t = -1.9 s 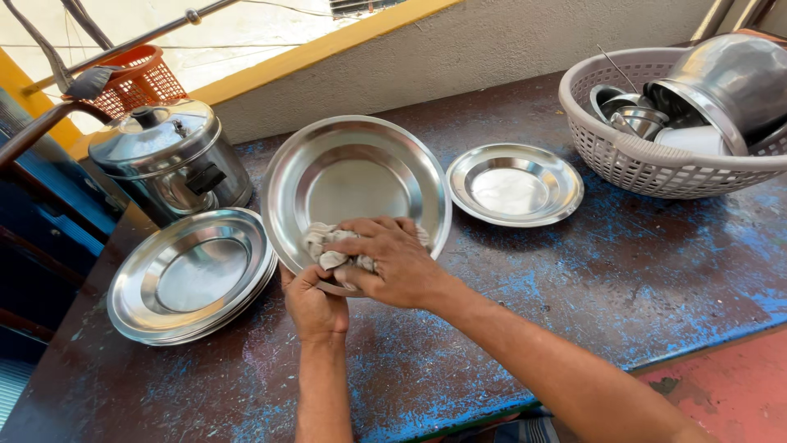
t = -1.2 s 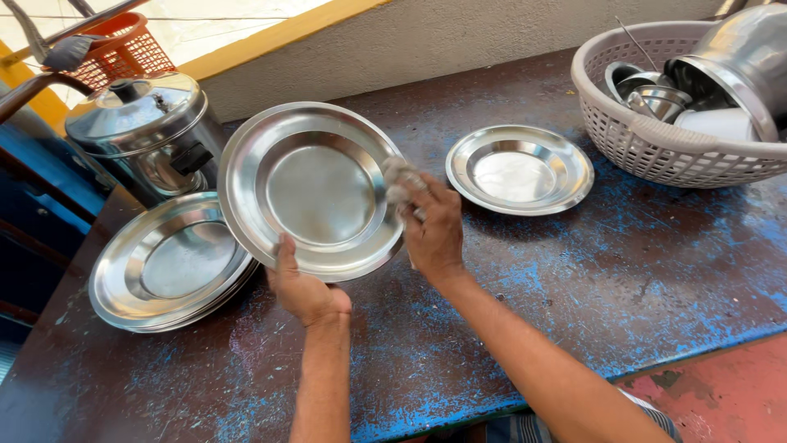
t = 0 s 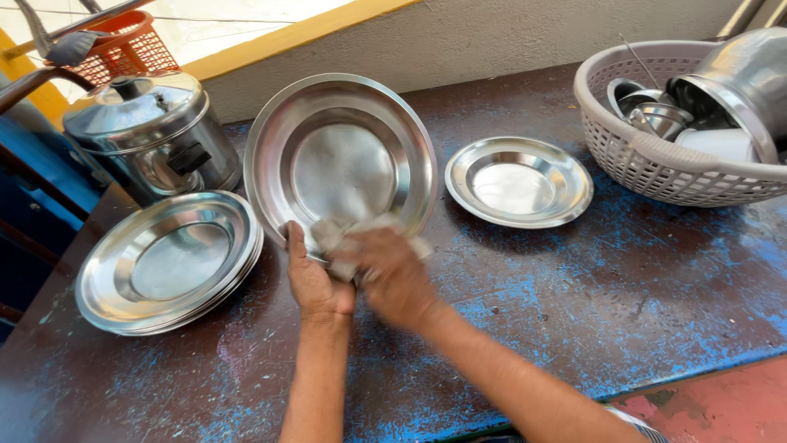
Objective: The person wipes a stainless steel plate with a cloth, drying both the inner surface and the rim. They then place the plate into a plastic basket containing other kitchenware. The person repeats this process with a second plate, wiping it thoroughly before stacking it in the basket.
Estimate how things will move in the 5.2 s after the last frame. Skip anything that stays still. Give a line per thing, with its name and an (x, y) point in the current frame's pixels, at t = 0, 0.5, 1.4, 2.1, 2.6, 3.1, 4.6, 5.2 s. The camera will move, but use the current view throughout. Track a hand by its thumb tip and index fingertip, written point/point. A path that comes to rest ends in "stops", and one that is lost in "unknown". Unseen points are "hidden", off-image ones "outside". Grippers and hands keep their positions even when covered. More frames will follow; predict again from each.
large round stainless steel plate: (341, 170) (342, 184) (354, 209) (365, 200) (329, 209) (344, 201) (331, 197) (329, 201)
crumpled beige wiping cloth: (354, 245) (355, 244) (381, 244) (354, 247) (366, 258) (406, 199) (387, 222) (334, 275)
left hand: (286, 226)/(307, 213) (286, 218)/(295, 212) (290, 217)/(295, 212) (334, 221)/(347, 215) (276, 235)/(300, 220) (293, 226)/(303, 217) (281, 233)/(293, 217) (272, 228)/(294, 216)
right hand: (360, 270)/(333, 252) (379, 260)/(350, 246) (385, 265)/(368, 245) (361, 278)/(343, 254) (367, 274)/(359, 246) (411, 215)/(411, 187) (389, 233)/(382, 201) (356, 300)/(332, 274)

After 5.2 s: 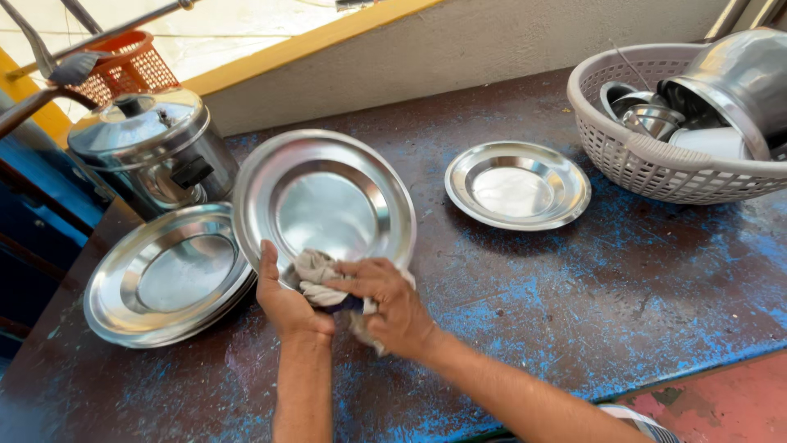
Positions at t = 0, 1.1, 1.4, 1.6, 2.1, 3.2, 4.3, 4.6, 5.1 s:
large round stainless steel plate: (325, 214) (330, 187) (325, 207) (307, 200) (336, 196) (344, 205) (343, 199) (353, 189) (380, 190)
crumpled beige wiping cloth: (332, 287) (336, 247) (330, 271) (348, 244) (371, 229) (378, 233) (438, 205) (439, 217) (358, 221)
left hand: (269, 242)/(290, 230) (311, 227)/(317, 211) (273, 236)/(305, 225) (263, 236)/(275, 215) (286, 238)/(297, 213) (287, 240)/(303, 218) (288, 223)/(297, 211) (342, 231)/(333, 222) (324, 228)/(337, 212)
right hand: (354, 311)/(329, 286) (358, 282)/(335, 242) (347, 301)/(328, 263) (375, 259)/(349, 235) (392, 253)/(371, 221) (405, 241)/(382, 222) (427, 216)/(443, 189) (423, 221)/(439, 200) (369, 253)/(355, 206)

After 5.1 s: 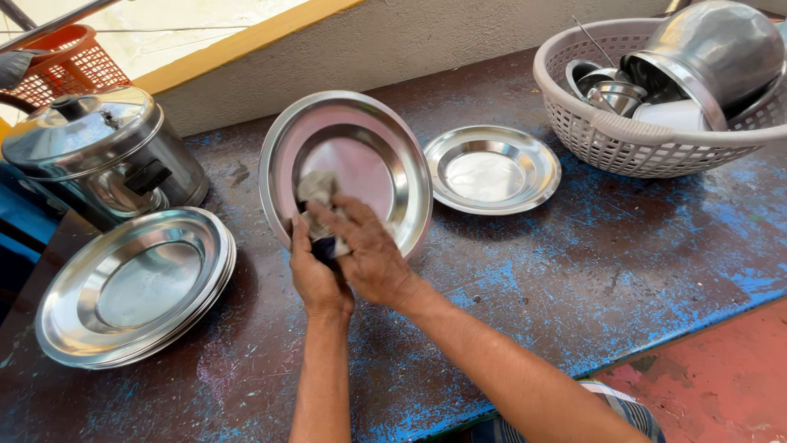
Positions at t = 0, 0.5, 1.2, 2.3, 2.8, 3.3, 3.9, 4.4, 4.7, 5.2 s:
large round stainless steel plate: (346, 180) (332, 189) (370, 204) (326, 197) (330, 176) (336, 161) (327, 179) (336, 175) (342, 176) (323, 180)
crumpled beige wiping cloth: (323, 213) (307, 238) (367, 191) (404, 174) (319, 108) (274, 223) (351, 129) (262, 207) (283, 94) (306, 249)
left hand: (289, 223)/(303, 205) (279, 230)/(297, 210) (311, 228)/(330, 209) (290, 236)/(289, 223) (311, 230)/(294, 212) (247, 234)/(278, 194) (280, 222)/(289, 214) (252, 238)/(280, 209) (280, 223)/(296, 227) (272, 229)/(289, 223)
right hand: (338, 245)/(319, 198) (349, 266)/(310, 246) (386, 226)/(370, 200) (412, 199)/(410, 162) (345, 143)/(321, 118) (309, 249)/(266, 229) (380, 156)/(354, 134) (298, 238)/(263, 220) (310, 129)/(284, 95) (346, 283)/(310, 254)

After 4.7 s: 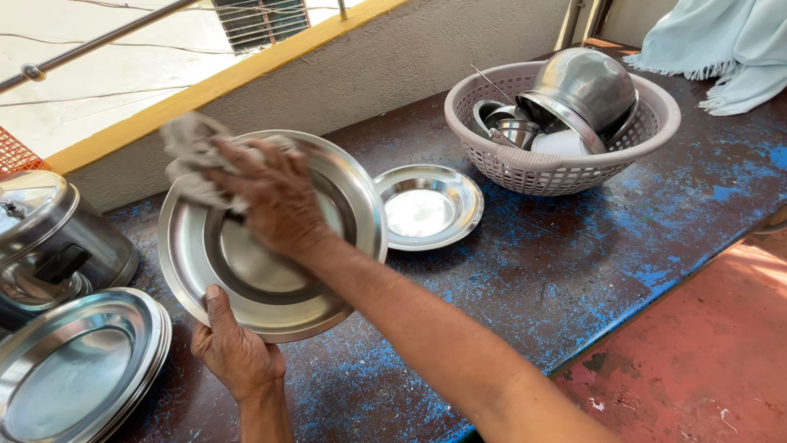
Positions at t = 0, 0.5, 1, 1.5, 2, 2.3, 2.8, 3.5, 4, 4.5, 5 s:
large round stainless steel plate: (272, 235) (253, 241) (285, 262) (287, 258) (293, 266) (295, 265) (228, 259) (286, 272) (312, 257) (320, 261) (308, 247)
crumpled beige wiping cloth: (207, 161) (247, 311) (292, 244) (249, 210) (274, 162) (202, 225) (278, 278) (304, 262) (304, 262) (340, 245) (355, 191)
left hand: (211, 291)/(230, 292) (203, 298)/(222, 289) (231, 301)/(248, 299) (224, 305)/(235, 297) (254, 300)/(252, 288) (249, 300)/(250, 290) (203, 311)/(200, 297) (228, 312)/(236, 302) (252, 302)/(162, 311) (364, 253)/(336, 220) (381, 200)/(360, 175)
right hand: (235, 195)/(203, 167) (289, 340)/(247, 317) (318, 270)/(299, 241) (281, 229)/(260, 209) (287, 173)/(284, 157) (242, 219)/(213, 203) (308, 299)/(282, 273) (331, 224)/(337, 194) (368, 226)/(362, 234) (362, 221)/(348, 230) (371, 229)/(361, 213)

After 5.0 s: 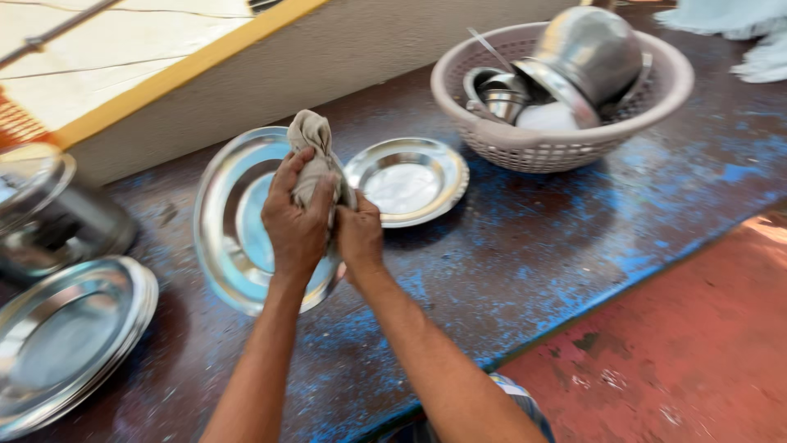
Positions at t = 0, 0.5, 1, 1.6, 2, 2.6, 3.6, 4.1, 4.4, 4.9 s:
large round stainless steel plate: (273, 221) (271, 238) (284, 191) (249, 206) (272, 209) (259, 229) (269, 210) (270, 216) (266, 214) (271, 193)
crumpled beige wiping cloth: (318, 166) (273, 154) (277, 184) (237, 118) (205, 168) (284, 147) (221, 137) (220, 141) (206, 151) (174, 155)
left hand: (331, 175)/(312, 150) (286, 170)/(270, 141) (276, 168)/(264, 160) (271, 143)/(238, 118) (203, 145)/(179, 127) (307, 167)/(291, 117) (248, 148)/(219, 99) (248, 157)/(223, 103) (239, 158)/(210, 112) (204, 146)/(168, 113)
right hand: (337, 204)/(328, 188) (312, 216)/(304, 193) (303, 216)/(296, 172) (297, 219)/(285, 168) (318, 229)/(307, 178) (309, 205)/(314, 198) (314, 202)/(324, 183) (318, 195)/(320, 187) (305, 196)/(322, 174) (320, 180)/(326, 175)

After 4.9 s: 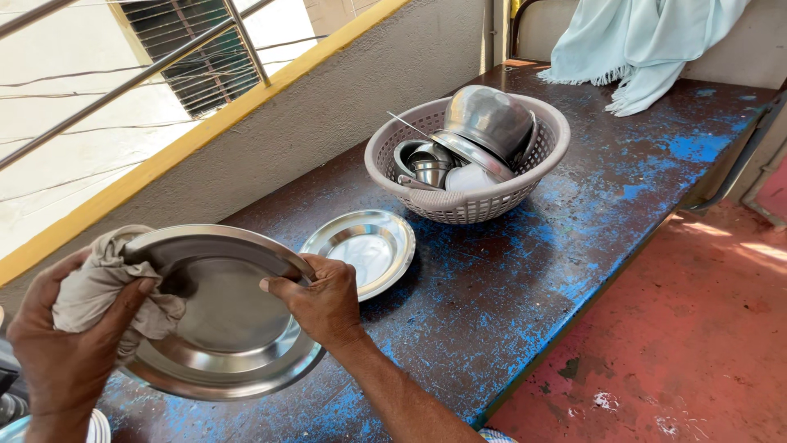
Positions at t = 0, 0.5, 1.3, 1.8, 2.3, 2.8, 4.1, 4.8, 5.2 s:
large round stainless steel plate: (219, 310) (223, 320) (205, 335) (207, 326) (254, 299) (211, 342) (196, 324) (157, 330) (161, 357)
crumpled beige wiping cloth: (114, 292) (199, 252) (217, 296) (277, 307) (275, 383) (218, 256) (235, 380) outside (308, 293)
left hand: (145, 281)/(106, 257) (216, 268)/(196, 221) (234, 283)/(198, 253) (288, 303)/(267, 266) (270, 368)/(250, 339) (228, 246)/(202, 221) (190, 306)/(221, 314) (108, 408)/(119, 392) (78, 441)/(99, 407)
right hand: (266, 287)/(272, 279) (262, 287)/(268, 266) (280, 286)/(277, 294) (291, 277)/(279, 285) (307, 262)/(297, 279) (289, 289)/(283, 293) (220, 350)/(212, 309) (201, 407)/(165, 405) (215, 289)/(214, 270)

